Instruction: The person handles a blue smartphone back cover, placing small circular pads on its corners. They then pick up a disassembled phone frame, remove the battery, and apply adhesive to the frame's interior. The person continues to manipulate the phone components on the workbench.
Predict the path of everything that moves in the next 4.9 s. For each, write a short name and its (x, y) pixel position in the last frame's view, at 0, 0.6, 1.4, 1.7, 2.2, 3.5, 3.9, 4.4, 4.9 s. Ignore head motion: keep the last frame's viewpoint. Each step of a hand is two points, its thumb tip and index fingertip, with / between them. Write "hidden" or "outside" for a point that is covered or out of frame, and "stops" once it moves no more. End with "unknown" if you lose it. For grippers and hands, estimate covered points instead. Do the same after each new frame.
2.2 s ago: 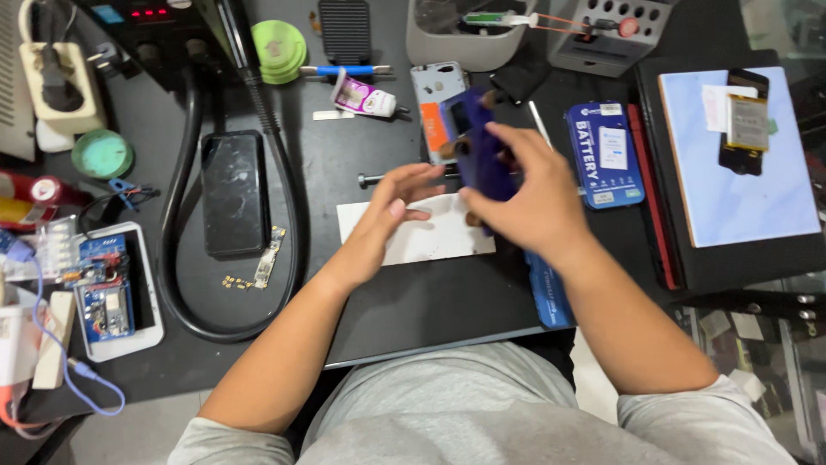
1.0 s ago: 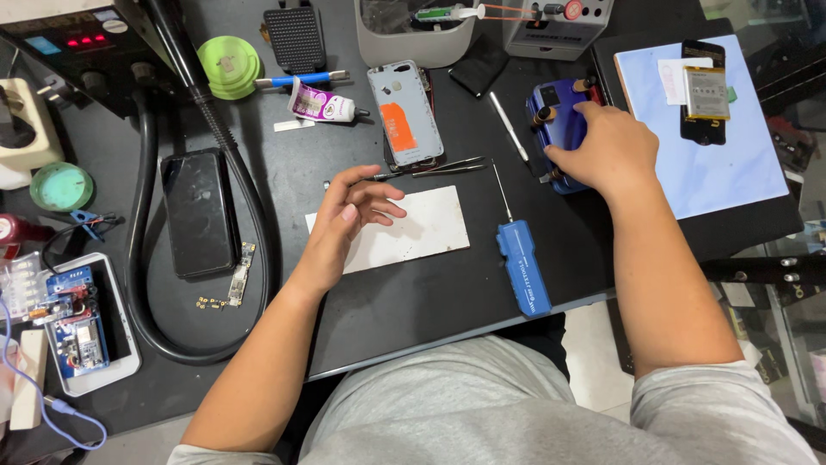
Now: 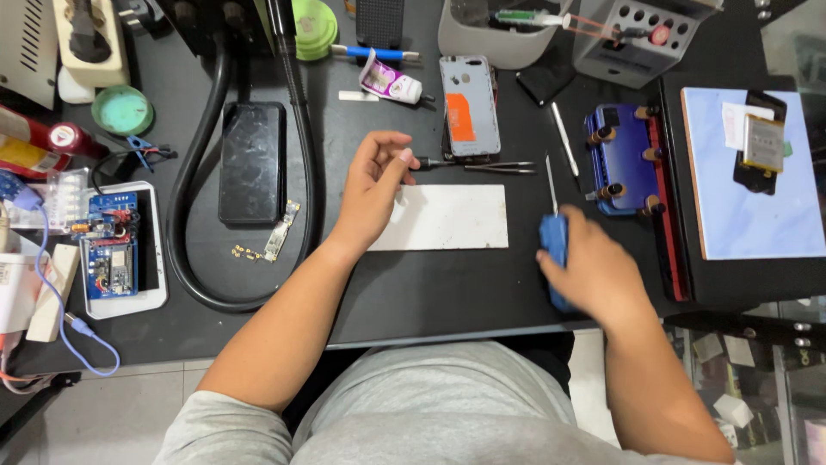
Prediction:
blue electric glue remover tool: (558, 258) (558, 223) (567, 235) stops
left hand: (407, 156)/(407, 142) (409, 152)/(409, 140) (393, 164)/(414, 162) (368, 165)/(411, 165) (367, 162)/(400, 161) (280, 289)/(268, 266) (288, 279)/(270, 251) (289, 418)/(266, 386) (427, 122)/(415, 118)
right hand: (541, 256)/(565, 207) (528, 215)/(555, 198) (449, 283)/(449, 282) (459, 289)/(459, 291) (458, 296)/(460, 300) (492, 155)/(496, 147) (491, 168)/(494, 154) (503, 160)/(508, 143) (477, 127)/(493, 95)

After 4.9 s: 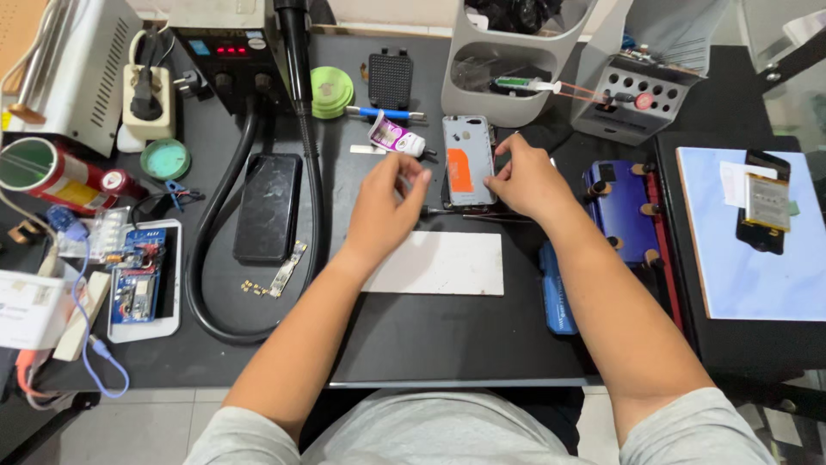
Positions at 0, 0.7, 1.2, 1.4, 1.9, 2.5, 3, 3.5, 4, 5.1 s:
blue electric glue remover tool: (555, 289) (555, 289) (558, 274) (562, 248) (570, 242) stops
gray phone back cover: (469, 160) (441, 188) (430, 175) (430, 176) (429, 173) (428, 180) (423, 178) (421, 196) (372, 179) (365, 183)
orange plastic card: (460, 171) (428, 201) (420, 191) (419, 190) (422, 192) (446, 183) (438, 190) (429, 199) (379, 175) (372, 179)
gray precision screwdriver: (430, 211) (430, 211) (430, 211) (430, 211) (430, 211) (430, 211) (430, 211) (430, 211) (430, 211) (515, 157)
left hand: (431, 173)/(420, 169) (429, 182)/(433, 166) (420, 172)/(420, 155) (420, 172)/(421, 154) (424, 172)/(421, 153) (416, 187)/(414, 169) (412, 184)/(413, 171) (420, 187)/(426, 189) (373, 168)/(357, 150) (373, 162)/(349, 134)
right hand: (483, 178)/(498, 149) (468, 215)/(474, 192) (545, 287)/(571, 247) (552, 261)/(571, 228) (447, 179)/(471, 148) (455, 181)/(461, 164) (446, 188)/(450, 178) (435, 197)/(447, 160) (439, 190)/(453, 164) (511, 174)/(521, 163)

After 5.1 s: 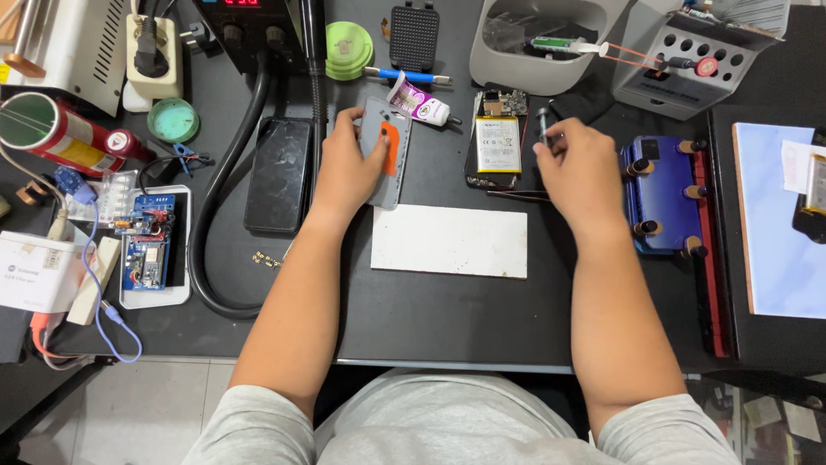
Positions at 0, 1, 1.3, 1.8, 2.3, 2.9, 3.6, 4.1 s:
gray phone back cover: (383, 154) (372, 151) stops
gray precision screwdriver: (545, 129) hidden hidden hidden (537, 146) stops
silver battery with yellow edges: (498, 143) (495, 140) (500, 143) (506, 146) (441, 151) (435, 161) (471, 173) (479, 168)
phone LCD screen panel: hidden hidden hidden (495, 177) (443, 159) (429, 161) (407, 139) (413, 146)
small dark phone motherboard: (503, 103) (503, 103) (506, 106) (505, 105) (437, 114) (441, 118) (481, 130) (482, 125)
left hand: (391, 130)/(366, 99) (415, 147)/(389, 113) (428, 150)/(411, 111) (443, 160)/(429, 130) (428, 140)/(428, 107) (448, 155)/(431, 107) (387, 120)/(411, 98) (411, 128)/(414, 96)
right hand: (537, 147)/(549, 136) (478, 156)/(524, 100) (486, 161)/(523, 126) (500, 159)/(520, 125) (449, 185)/(456, 148) (447, 178)/(449, 146) (490, 156)/(469, 135) (484, 164)/(479, 131)

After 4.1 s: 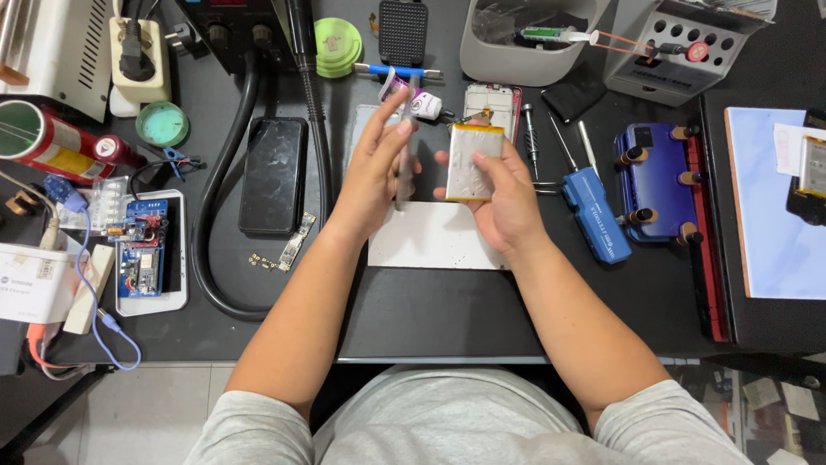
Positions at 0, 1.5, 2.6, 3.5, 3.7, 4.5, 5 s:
silver battery with yellow edges: (474, 163) (527, 143) (508, 147) (428, 202) (426, 198) (397, 181) (378, 171)
phone LCD screen panel: (407, 142) (434, 119) (392, 110) (373, 118) (337, 88) (385, 116) (335, 82)
small dark phone motherboard: (475, 119) (477, 173) (471, 127) (471, 127) (471, 127) (471, 127) (462, 128)
left hand: (404, 125)/(406, 92) (388, 119)/(386, 97) (416, 147)/(390, 107) (391, 151)/(334, 101) (370, 119)/(313, 81) (404, 152)/(362, 109) (373, 114)/(316, 78)
right hand: (479, 158)/(472, 125) (498, 145)/(531, 113) (495, 143)/(526, 103) (421, 203)/(425, 167) (431, 183)/(427, 164) (430, 162)/(440, 139) (484, 148)/(477, 117)

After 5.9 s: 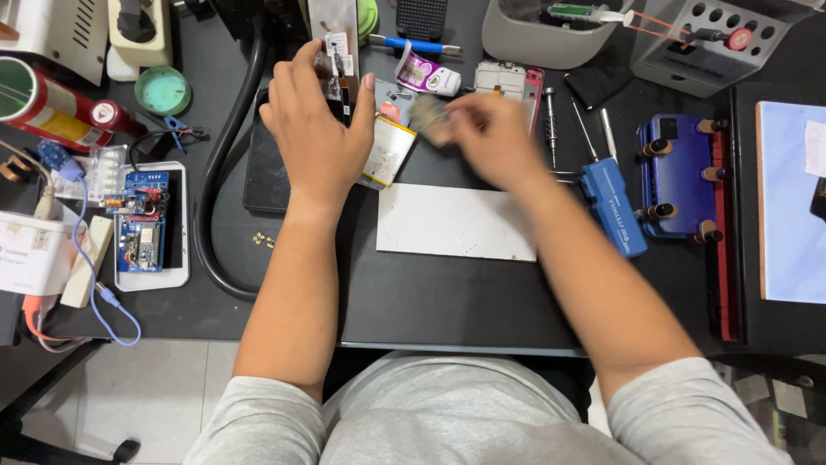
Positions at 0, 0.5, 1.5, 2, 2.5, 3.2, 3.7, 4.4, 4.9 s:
phone LCD screen panel: (336, 54) (399, 89) (373, 124) stops
gray phone midframe with orange flex cable: (501, 93) (496, 107) (468, 134) (414, 135) (413, 139) (411, 141) (417, 143) stops
left hand: (371, 82)/(319, 42) (413, 125)/(378, 82) (408, 108)/(440, 70) (353, 115)/(468, 93) (364, 109)/(477, 93) (380, 111)/(480, 95) (388, 112)/(488, 116) (394, 112)/(498, 124) (391, 110)/(493, 119)
right hand: (449, 109)/(444, 102) (458, 130)/(481, 94) (547, 138)/(484, 130) (494, 181)/(456, 183) (493, 187)/(458, 205) (487, 197)/(454, 189) (481, 208)/(457, 224) (474, 217)/(456, 218) (457, 240)/(449, 220)

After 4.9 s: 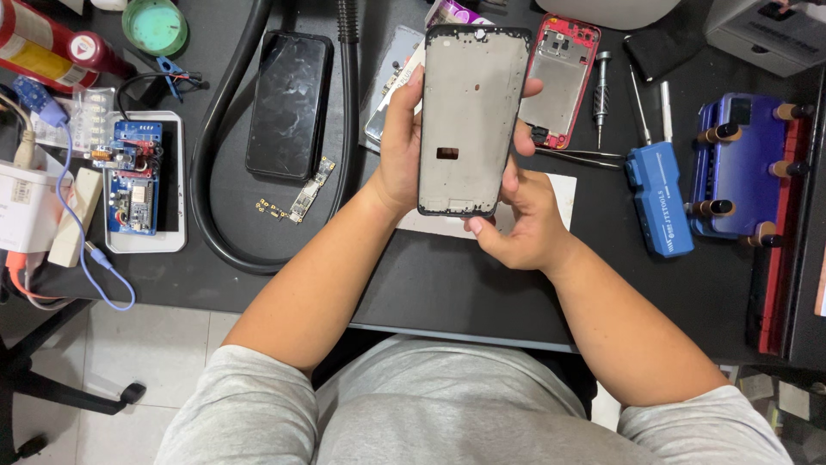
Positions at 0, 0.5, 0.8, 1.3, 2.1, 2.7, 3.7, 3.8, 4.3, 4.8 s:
gray phone midframe with orange flex cable: (471, 121) (470, 121) (465, 119) (466, 118) (475, 76) (440, 67) (404, 67) stops
left hand: (416, 67)/(533, 86) (418, 60)/(530, 83) (414, 57)/(525, 75) (410, 65)/(522, 81) (436, 62)/(462, 35) (404, 63)/(427, 46) (366, 74)/(377, 44) (368, 81)/(381, 51) (387, 85)/(392, 59) (385, 82)/(387, 56)
right hand: (475, 220)/(469, 198) (476, 219)/(468, 188) (478, 216)/(468, 186) (471, 214)/(467, 187) (486, 168)/(518, 146) (408, 241)/(410, 221) (399, 263)/(391, 245) (402, 251)/(399, 224) (413, 234)/(422, 183) (423, 210)/(420, 171)

